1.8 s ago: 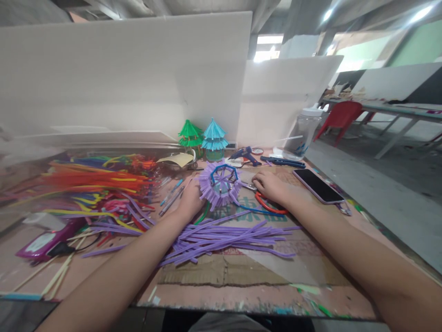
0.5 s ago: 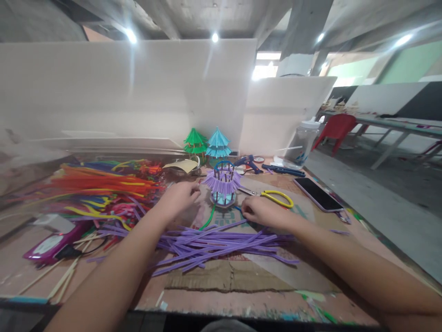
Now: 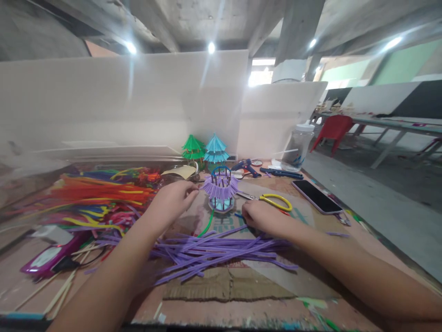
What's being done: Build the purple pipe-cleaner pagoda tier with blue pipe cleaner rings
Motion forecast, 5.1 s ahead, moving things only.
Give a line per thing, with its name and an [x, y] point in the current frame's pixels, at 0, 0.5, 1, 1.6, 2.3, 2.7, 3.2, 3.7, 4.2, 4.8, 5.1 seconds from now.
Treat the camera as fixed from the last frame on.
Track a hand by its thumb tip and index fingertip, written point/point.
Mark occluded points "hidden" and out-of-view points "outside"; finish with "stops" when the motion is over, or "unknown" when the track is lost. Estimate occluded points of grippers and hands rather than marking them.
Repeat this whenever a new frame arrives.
blue pipe cleaner: [238, 215] [236, 197] [220, 162] [229, 158] [228, 162] [232, 155] [232, 159] [219, 130] [241, 155] [227, 162] [219, 169]
left hand: [197, 191]/[198, 193] [226, 168]/[226, 168] [214, 164]/[214, 167] [207, 158]/[204, 162] [206, 159]/[203, 162] [202, 157]/[198, 160] [208, 158]/[204, 161] [193, 145]/[188, 149] [214, 160]/[209, 164] [214, 183]/[216, 162] [213, 193]/[215, 161]
right hand: [250, 218]/[247, 220] [243, 198]/[232, 194] [225, 164]/[222, 166] [254, 162]/[246, 163] [247, 167]/[240, 170] unknown

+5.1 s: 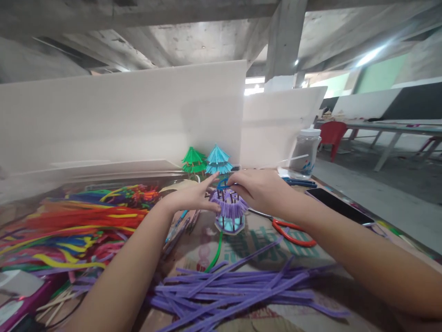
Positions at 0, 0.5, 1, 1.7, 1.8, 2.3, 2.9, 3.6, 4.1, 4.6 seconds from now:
purple pipe-cleaner pagoda: [230, 207] [233, 209] [236, 209] [234, 209] [234, 209] [234, 209] [234, 210] [235, 206] [238, 205] [241, 205]
blue pipe cleaner: [225, 182] [238, 188] [239, 188] [254, 168] [252, 172] [272, 204] [277, 203] [279, 201] [286, 195] [244, 178]
left hand: [220, 210]/[219, 173] [228, 217]/[223, 178] [230, 213]/[224, 175] [226, 184]/[223, 173] [226, 177]/[223, 174] [229, 185]/[226, 189] [226, 201]/[221, 204] [230, 175]/[225, 184] [202, 162]/[198, 168] [233, 189]/[232, 184]
right hand: [235, 184]/[230, 185] [240, 192]/[238, 190] [240, 192]/[238, 191] [249, 171]/[242, 171] [249, 175]/[242, 173] [236, 185]/[243, 195] [242, 192]/[249, 196] [245, 190]/[252, 192] [253, 184]/[257, 191] [253, 176]/[250, 178]

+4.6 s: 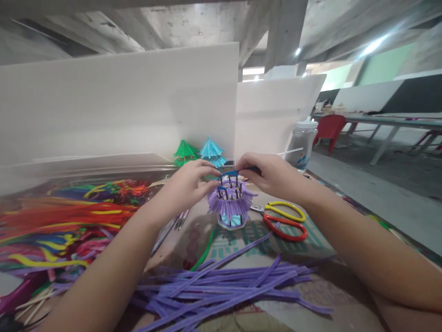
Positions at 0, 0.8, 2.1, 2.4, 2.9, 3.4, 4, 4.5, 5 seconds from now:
blue pipe cleaner: [233, 172] [233, 173] [231, 188] [232, 187] [232, 189] [232, 188] [229, 188] [232, 190] [228, 187]
left hand: [220, 184]/[221, 178] [221, 196]/[225, 165] [227, 187]/[227, 189] [227, 187]/[226, 190] [228, 190]/[228, 189] [228, 189]/[227, 189] [235, 195]/[238, 189] [239, 196]/[241, 192] [225, 194]/[226, 187]
right hand: [242, 170]/[239, 172] [242, 173]/[239, 173] [238, 186]/[235, 190] [242, 186]/[238, 190] [243, 188]/[242, 192] [242, 188]/[241, 193] [242, 187]/[241, 194] [242, 186]/[237, 191] [242, 186]/[234, 190]

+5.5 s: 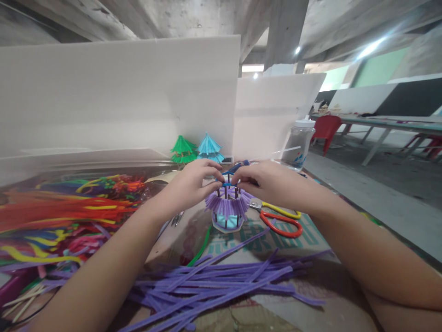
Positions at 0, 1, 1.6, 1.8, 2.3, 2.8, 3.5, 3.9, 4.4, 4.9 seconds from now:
left hand: [222, 184]/[224, 184] [220, 185]/[222, 186] [222, 186]/[225, 187] [222, 186]/[226, 183] [222, 186]/[225, 186] [223, 186]/[225, 187] [224, 187]/[228, 185] [236, 196]/[236, 185] [235, 194]/[238, 186] [221, 181]/[223, 185]

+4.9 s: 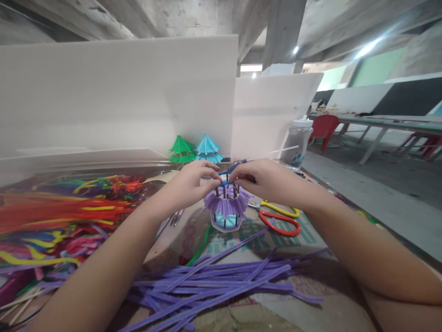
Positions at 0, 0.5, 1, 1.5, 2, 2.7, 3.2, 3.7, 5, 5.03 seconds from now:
blue pipe cleaner: [225, 183] [227, 184] [226, 184] [259, 182] [230, 171] [271, 161] [282, 146] hidden [226, 183] [226, 183]
left hand: [220, 181]/[221, 184] [224, 183]/[224, 186] [221, 185]/[224, 186] [228, 180]/[229, 178] [228, 174]/[225, 176] [250, 195]/[251, 199] [228, 176]/[228, 182] [225, 174]/[226, 178] [218, 184]/[221, 186] [218, 184]/[221, 185]
right hand: [238, 180]/[229, 184] [238, 182]/[230, 187] [237, 183]/[232, 188] [240, 167]/[224, 157] [233, 172]/[233, 174] [270, 134]/[238, 156] [281, 122]/[256, 135] [232, 176]/[226, 175] [236, 182]/[232, 184] [235, 182]/[232, 184]

